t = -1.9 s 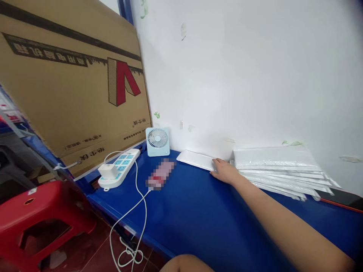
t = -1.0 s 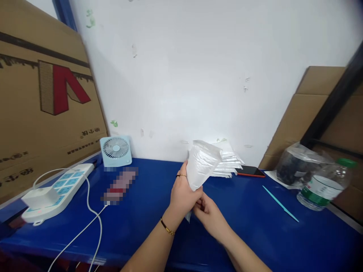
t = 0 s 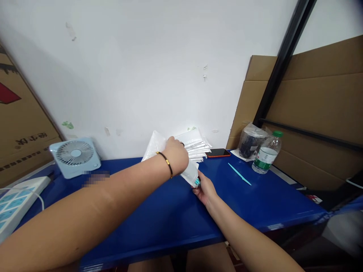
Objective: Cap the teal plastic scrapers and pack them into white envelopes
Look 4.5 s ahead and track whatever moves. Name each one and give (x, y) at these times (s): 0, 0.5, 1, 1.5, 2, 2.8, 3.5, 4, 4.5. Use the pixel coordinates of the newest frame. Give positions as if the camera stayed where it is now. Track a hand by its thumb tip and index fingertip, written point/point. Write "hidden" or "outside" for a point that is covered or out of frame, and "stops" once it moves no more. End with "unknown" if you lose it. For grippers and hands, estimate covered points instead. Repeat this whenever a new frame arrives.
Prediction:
white padded envelope: (172, 159) (159, 163) (146, 156) (142, 159) (155, 179) (153, 183) (144, 173) (141, 176) (141, 176)
left hand: (182, 173)/(187, 161) (163, 179)/(170, 168) (152, 170)/(157, 159) (136, 167)/(150, 155) (152, 185)/(160, 172) (158, 197)/(161, 175) (154, 178)/(152, 165) (155, 156)/(153, 155) (167, 142)/(169, 150)
right hand: (196, 169)/(195, 175) (205, 167)/(207, 176) (193, 175)/(193, 174) (177, 173)/(175, 169) (178, 184)/(177, 175) (176, 181)/(175, 181) (195, 199)/(188, 176) (199, 172)/(194, 167) (208, 172)/(206, 169)

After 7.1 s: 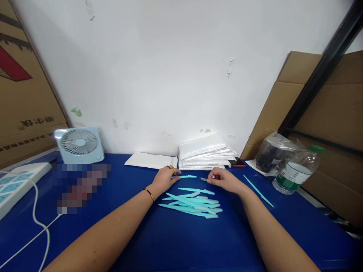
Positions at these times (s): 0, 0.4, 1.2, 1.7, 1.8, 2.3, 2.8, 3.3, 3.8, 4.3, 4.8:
teal plastic scraper: (196, 190) (191, 188) (187, 180) hidden hidden hidden hidden hidden hidden hidden hidden
teal plastic scraper: hidden hidden (189, 192) (188, 181) (188, 181) hidden hidden hidden hidden hidden hidden
teal plastic scraper: hidden hidden hidden (191, 198) (191, 197) (183, 180) hidden hidden hidden hidden hidden
teal plastic scraper: hidden hidden hidden hidden hidden (190, 198) (190, 189) (189, 186) hidden hidden hidden
teal plastic scraper: hidden hidden hidden hidden hidden (198, 200) (198, 200) (194, 196) (187, 184) hidden hidden
teal plastic scraper: hidden hidden hidden hidden hidden hidden hidden hidden hidden (194, 201) (189, 185)
left hand: (180, 176)/(181, 174) (187, 186)/(184, 188) (181, 193)/(178, 192) (188, 197)/(184, 195) (188, 198)/(184, 196) (177, 183)/(176, 182) (182, 189)/(179, 190) (190, 196)/(187, 195) (180, 183)/(179, 183) (188, 201)/(185, 201) (181, 186)/(178, 189)
right hand: (209, 182)/(210, 181) (204, 189)/(205, 188) (200, 191)/(202, 190) (202, 200)/(202, 196) (200, 196)/(201, 195) (206, 184)/(207, 183) (203, 190)/(205, 189) (205, 197)/(206, 194) (209, 184)/(212, 183) (211, 205)/(210, 201) (208, 183)/(210, 183)

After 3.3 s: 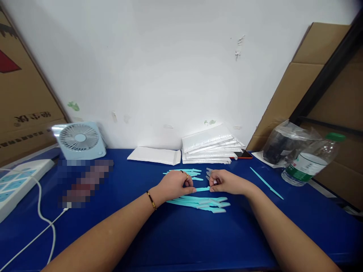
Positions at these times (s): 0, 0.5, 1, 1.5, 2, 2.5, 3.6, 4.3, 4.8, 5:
teal plastic scraper: (199, 190) (192, 177) hidden hidden hidden hidden hidden hidden hidden hidden
teal plastic scraper: hidden hidden (200, 194) (194, 179) (195, 171) (188, 177) hidden hidden hidden hidden
teal plastic scraper: hidden hidden (207, 203) (207, 203) (207, 203) (207, 203) (206, 201) (194, 184) stops
teal plastic scraper: hidden hidden (202, 206) (202, 206) (202, 206) (202, 206) (202, 206) (202, 206) (198, 180) (193, 179)
left hand: (195, 190)/(191, 188) (184, 177)/(184, 177) (194, 195)/(190, 194) (185, 180)/(182, 182) (187, 175)/(183, 177) (185, 179)/(186, 176) (198, 202)/(196, 199) (193, 191)/(192, 184) (189, 179)/(187, 181) (191, 186)/(188, 176)
right hand: (210, 191)/(212, 188) (215, 177)/(217, 176) (217, 199)/(216, 194) (213, 177)/(215, 176) (206, 176)/(208, 179) (213, 174)/(214, 175) (230, 211)/(224, 202) (215, 179)/(216, 177) (213, 182)/(215, 184) (214, 170)/(216, 171)

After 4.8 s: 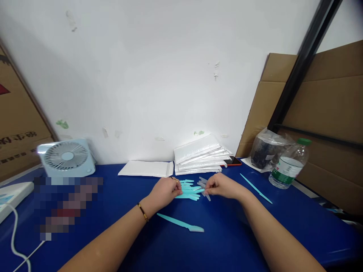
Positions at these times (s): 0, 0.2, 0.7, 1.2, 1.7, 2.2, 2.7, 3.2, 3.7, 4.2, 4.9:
teal plastic scraper: (180, 223) (180, 223) (187, 196) hidden hidden hidden hidden hidden hidden hidden hidden
teal plastic scraper: hidden hidden hidden hidden (186, 185) (178, 184) (180, 181) (179, 185) (182, 184) (183, 184) (183, 181)
clear plastic cap: hidden hidden hidden hidden (204, 178) (201, 175) (194, 180) (201, 184) (197, 183) (196, 183) hidden
left hand: (182, 192)/(179, 194) (183, 199)/(180, 189) (182, 199)/(180, 202) (185, 198)/(185, 183) (183, 191)/(186, 192) (174, 184)/(173, 185) (175, 181)/(174, 183) (179, 188)/(178, 185) (178, 185)/(176, 186) (179, 185)/(177, 186) (184, 201)/(181, 199)
right hand: (204, 193)/(208, 195) (205, 181)/(207, 181) (196, 197)/(197, 199) (207, 174)/(205, 176) (207, 179)/(207, 180) (203, 179)/(204, 179) (196, 180)/(196, 180) (203, 183)/(199, 183) (198, 184)/(198, 185) (197, 184)/(197, 184) (204, 196)/(204, 194)

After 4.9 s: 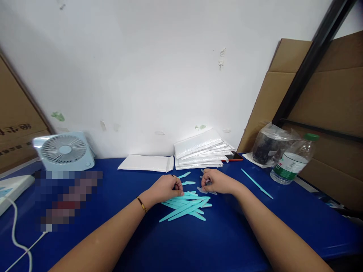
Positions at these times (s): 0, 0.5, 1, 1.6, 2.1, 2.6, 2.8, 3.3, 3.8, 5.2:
teal plastic scraper: (187, 193) (182, 180) (183, 180) (184, 184) (188, 183) (188, 183) (188, 183) hidden hidden hidden
teal plastic scraper: hidden hidden hidden hidden (187, 192) (187, 194) (187, 192) (186, 187) (187, 185) hidden
clear plastic cap: (201, 190) (198, 187) (195, 182) hidden hidden hidden hidden hidden hidden hidden
left hand: (184, 195)/(181, 194) (178, 183)/(176, 182) (181, 184)/(180, 183) (186, 188)/(184, 186) (185, 191)/(182, 192) (184, 198)/(182, 195) (183, 194)/(182, 193) (182, 187)/(183, 188) (185, 194)/(184, 195) (184, 199)/(181, 197)
right hand: (204, 190)/(205, 188) (202, 186)/(201, 186) (199, 182)/(199, 184) (202, 176)/(205, 177) (201, 188)/(201, 187) (205, 190)/(203, 193) (202, 191)/(201, 191) (191, 189)/(191, 188) (216, 199)/(214, 196) (225, 196)/(221, 193)

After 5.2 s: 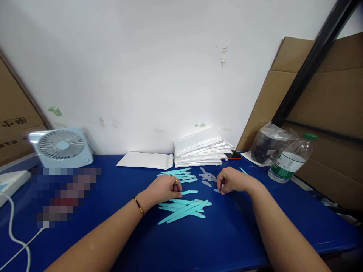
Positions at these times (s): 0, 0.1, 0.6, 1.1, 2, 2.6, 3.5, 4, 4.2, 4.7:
teal plastic scraper: (187, 192) (187, 190) (185, 182) (183, 182) hidden hidden hidden hidden hidden hidden
teal plastic scraper: hidden hidden hidden (189, 204) (186, 180) (186, 183) hidden hidden hidden hidden
teal plastic scraper: hidden hidden hidden hidden hidden (190, 202) (188, 183) stops
clear plastic cap: (217, 190) (208, 189) (195, 181) hidden hidden hidden hidden hidden hidden hidden
left hand: (183, 196)/(180, 194) (183, 194)/(180, 193) (179, 183)/(179, 183) (187, 205)/(184, 205) (182, 179)/(181, 182) (186, 199)/(183, 201) (180, 184)/(178, 188) (178, 180)/(177, 184) stops
right hand: (223, 194)/(220, 190) (213, 192)/(212, 191) (197, 181)/(197, 183) (206, 182)/(205, 183) (195, 180)/(192, 180) (205, 178)/(204, 178) (206, 184)/(203, 185) (207, 180)/(207, 181) (204, 182)/(203, 183) (200, 182)/(199, 183)

